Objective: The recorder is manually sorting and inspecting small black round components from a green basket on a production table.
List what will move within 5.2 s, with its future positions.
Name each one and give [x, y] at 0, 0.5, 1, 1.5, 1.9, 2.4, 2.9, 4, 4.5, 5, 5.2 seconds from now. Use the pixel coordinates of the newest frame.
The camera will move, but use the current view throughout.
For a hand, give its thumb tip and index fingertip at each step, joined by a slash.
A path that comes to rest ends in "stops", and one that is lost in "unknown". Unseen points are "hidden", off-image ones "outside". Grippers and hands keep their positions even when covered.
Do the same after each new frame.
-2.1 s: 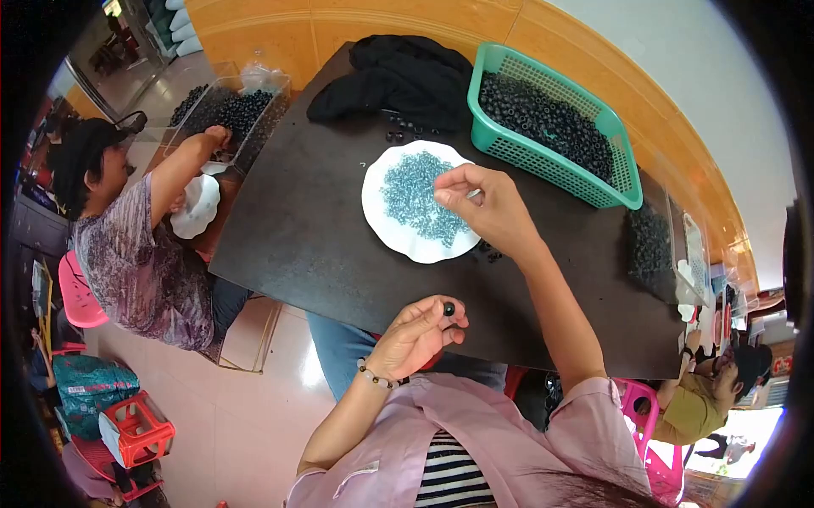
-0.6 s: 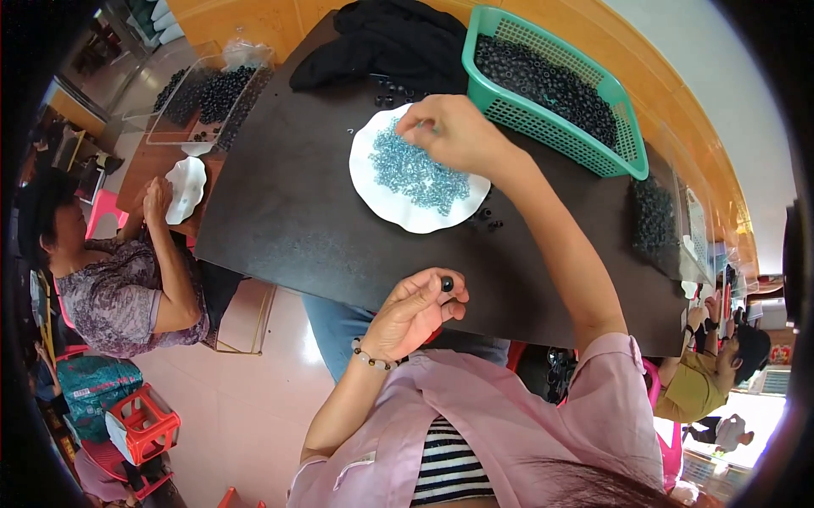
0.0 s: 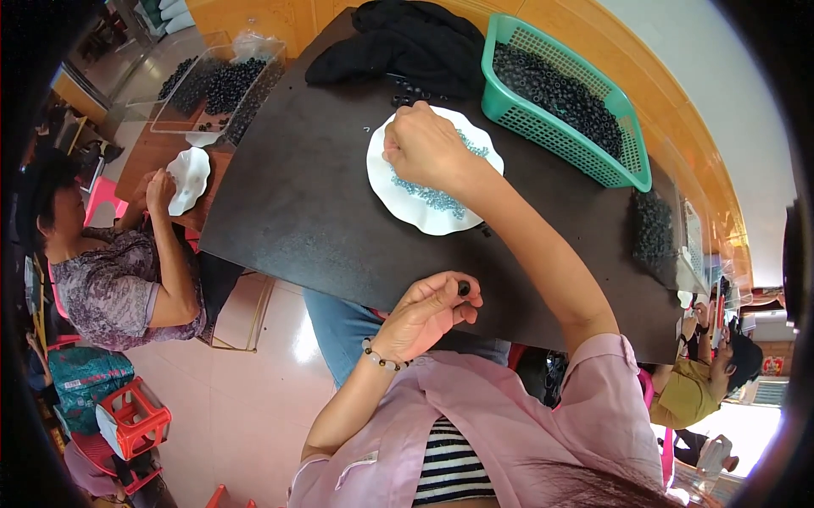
black round plastic housing: [463, 288] [456, 271] [469, 268] [503, 279] [527, 286] [552, 295] [529, 301] [494, 297] [493, 293] [498, 296] [500, 299]
small black plastic insert: hidden hidden hidden hidden hidden hidden [536, 234] [512, 231] [544, 257] [547, 296] [546, 303]
tiny translucent blue ring: hidden [448, 168] [479, 263] hidden hidden hidden [528, 302] [494, 297] [494, 293] [499, 296] [501, 299]
left hand: [449, 281]/[469, 295] [443, 272]/[467, 271] [449, 267]/[471, 266] [502, 275]/[513, 269] [546, 286]/[556, 287] [533, 288]/[545, 291] [513, 299]/[524, 305] [484, 291]/[501, 295] [483, 287]/[502, 292] [488, 291]/[505, 295] [490, 297]/[506, 298]
right hand: [395, 151]/[399, 148] [454, 172]/[446, 176] [489, 260]/[483, 257] [546, 287]/[542, 280] [582, 308]/[580, 302] [567, 303]/[562, 292] [543, 301]/[533, 291] [510, 234]/[511, 223] [535, 252]/[528, 242] [534, 294]/[527, 282] [533, 299]/[526, 286]

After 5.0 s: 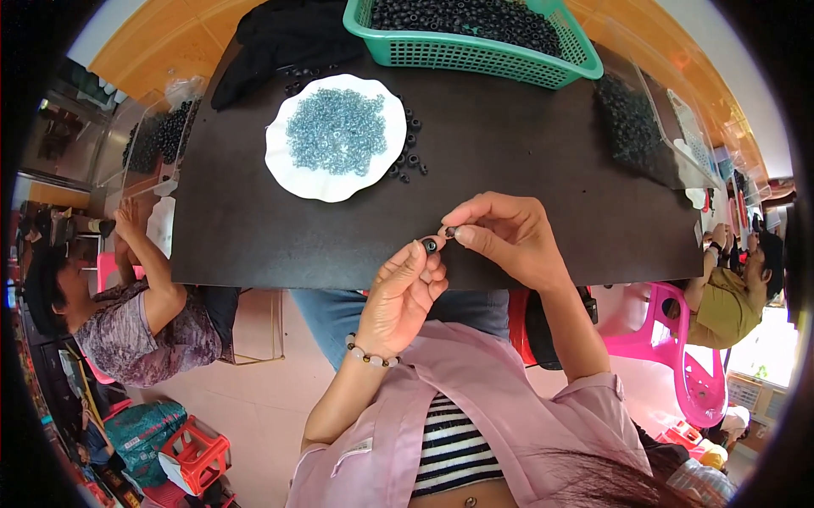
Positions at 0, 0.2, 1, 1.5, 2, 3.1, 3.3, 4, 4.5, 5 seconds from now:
black round plastic housing: [429, 245] [430, 248] [430, 254] [429, 254] [432, 256] [433, 256] [435, 268] [462, 298] [454, 325] [450, 254]
small black plastic insert: [450, 232] [449, 242] [434, 256] [434, 258] [442, 261] hidden hidden hidden hidden hidden
left hand: [413, 243]/[439, 241] [416, 248]/[439, 245] [413, 255]/[433, 256] [412, 254]/[431, 259] [415, 259]/[436, 258] [425, 263]/[431, 270] [424, 269]/[427, 282] [449, 299]/[444, 308] [447, 330]/[448, 311] [441, 259]/[448, 269]
right hand: [463, 233]/[450, 221] [462, 239]/[449, 226] [450, 252]/[443, 241] [449, 253]/[444, 243] [455, 259]/[454, 248] [452, 261]/[442, 244] [451, 281]/[427, 247] [477, 314]/[447, 284] [475, 322]/[448, 312] [468, 267]/[439, 249]

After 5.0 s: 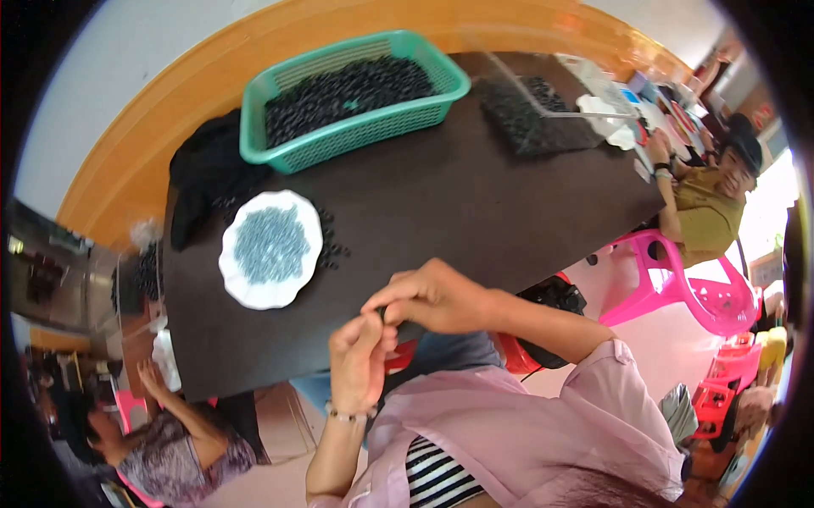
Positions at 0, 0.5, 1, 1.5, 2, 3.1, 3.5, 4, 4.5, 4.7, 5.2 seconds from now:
black round plastic housing: [382, 312] [381, 318] [375, 330] [380, 332] [382, 332] [369, 330] [374, 309] hidden hidden hidden hidden
left hand: [375, 320]/[387, 325] [368, 327]/[383, 318] [362, 335]/[381, 335] [374, 340]/[383, 327] [376, 337]/[386, 331] [357, 332]/[377, 334] [353, 317]/[374, 311] [354, 305]/[372, 289] [362, 312]/[376, 294] stops
right hand: [400, 318]/[369, 312] [393, 313]/[363, 306] [388, 328]/[367, 317] [393, 333]/[390, 324] [393, 334]/[388, 321] [380, 354]/[354, 328] [381, 324]/[371, 306] [548, 66]/[552, 53] [357, 232]/[351, 223] [347, 242]/[342, 230] [345, 240]/[345, 231]

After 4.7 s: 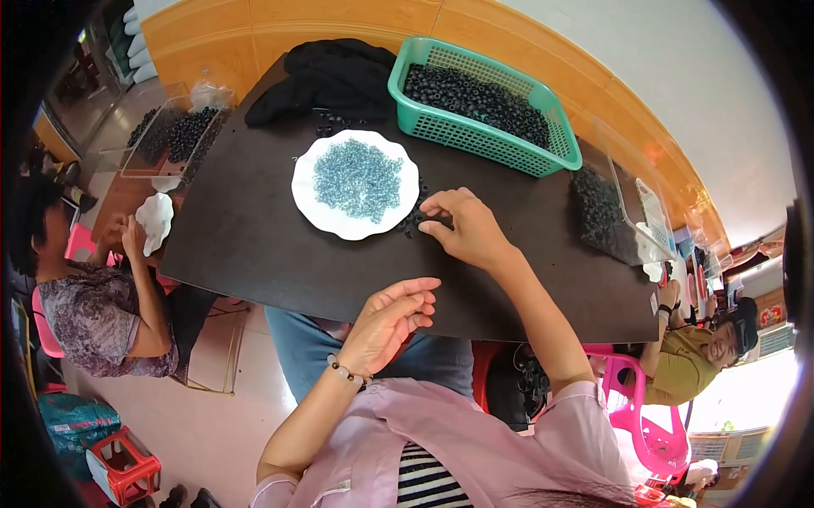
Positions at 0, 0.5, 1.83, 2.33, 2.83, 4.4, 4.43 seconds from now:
black round plastic housing: hidden [426, 216] hidden [412, 284] [412, 293] hidden hidden
left hand: [422, 295]/[435, 283] [424, 291]/[439, 282] [408, 294]/[411, 281] [404, 280]/[415, 270] [399, 297]/[413, 279] [389, 305]/[400, 294] [380, 301]/[391, 290]
right hand: [428, 224]/[430, 211] [429, 221]/[431, 214] [422, 294]/[428, 290] outside [657, 492]/[631, 499] [415, 302]/[414, 289] [410, 295]/[408, 281]

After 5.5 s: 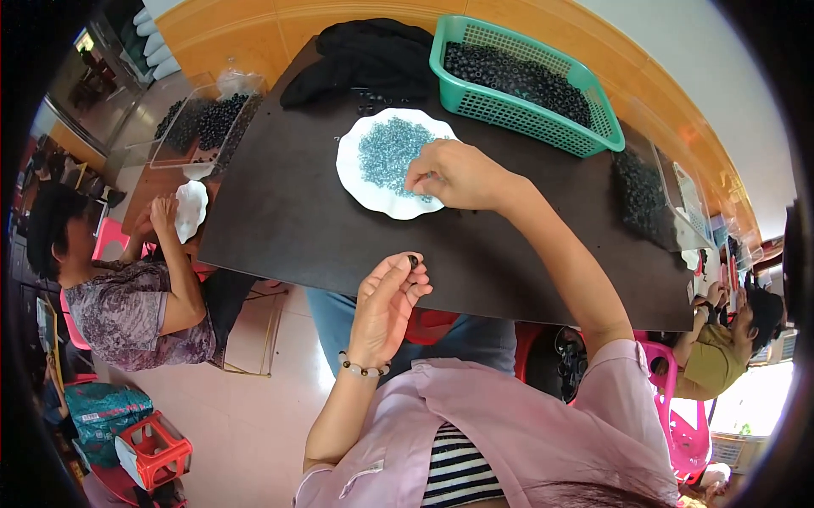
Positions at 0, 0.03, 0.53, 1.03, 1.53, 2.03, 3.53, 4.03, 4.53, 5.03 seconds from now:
black round plastic housing: [412, 262] [414, 262] [415, 262] [416, 264] [413, 254] [415, 263] [412, 252] [436, 276] [449, 290] [444, 291]
tiny translucent blue ring: hidden hidden hidden hidden hidden hidden [406, 181] [442, 271] [443, 282] [444, 291]
left hand: [402, 261]/[417, 258] [402, 261]/[418, 258] [404, 263]/[422, 260] [406, 265]/[422, 260] [404, 257]/[420, 248] [404, 265]/[421, 258] [404, 257]/[421, 247] [424, 279]/[441, 268] [439, 295]/[452, 283] [437, 295]/[451, 288]
right hand: [426, 187]/[419, 186] [423, 188]/[417, 187] [411, 188]/[406, 190] [394, 169]/[393, 170] [425, 181]/[425, 189] [427, 180]/[423, 179] [412, 185]/[411, 185] [457, 268]/[461, 265] [466, 286]/[474, 272] [510, 205]/[509, 205]

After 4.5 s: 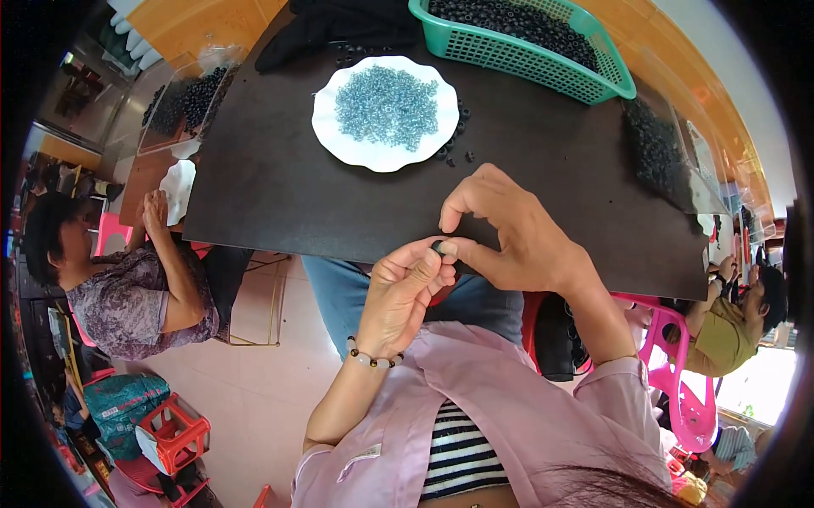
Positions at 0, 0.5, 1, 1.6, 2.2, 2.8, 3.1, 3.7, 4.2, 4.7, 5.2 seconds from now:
black round plastic housing: [439, 248] [434, 250] [436, 248] [448, 247] [456, 261] [457, 260] [463, 276] [468, 303] [500, 399] [512, 331] hidden
small black plastic insert: [469, 156] [469, 156] [476, 179] [485, 212] [472, 261] [465, 262] [472, 279] [483, 309] hidden hidden hidden
tiny translucent blue ring: [431, 239] [434, 250] [436, 248] [449, 247] hidden hidden hidden hidden hidden hidden hidden
left hand: [428, 254]/[444, 240] [426, 254]/[443, 245] [426, 253]/[443, 243] [437, 252]/[454, 242] [443, 265]/[462, 254] [443, 265]/[462, 253] [447, 277]/[461, 267] [456, 309]/[467, 290] [489, 400]/[498, 382] [507, 335]/[509, 335] [478, 261]/[487, 236]
right hand: [457, 243]/[465, 227] [509, 152]/[508, 153] [470, 149]/[480, 148] [490, 207]/[483, 207] [479, 263]/[478, 251] [470, 266]/[473, 256] [476, 280]/[463, 259] [486, 307]/[453, 292] [508, 402]/[487, 389] [524, 337]/[507, 329] [721, 157]/[719, 145]

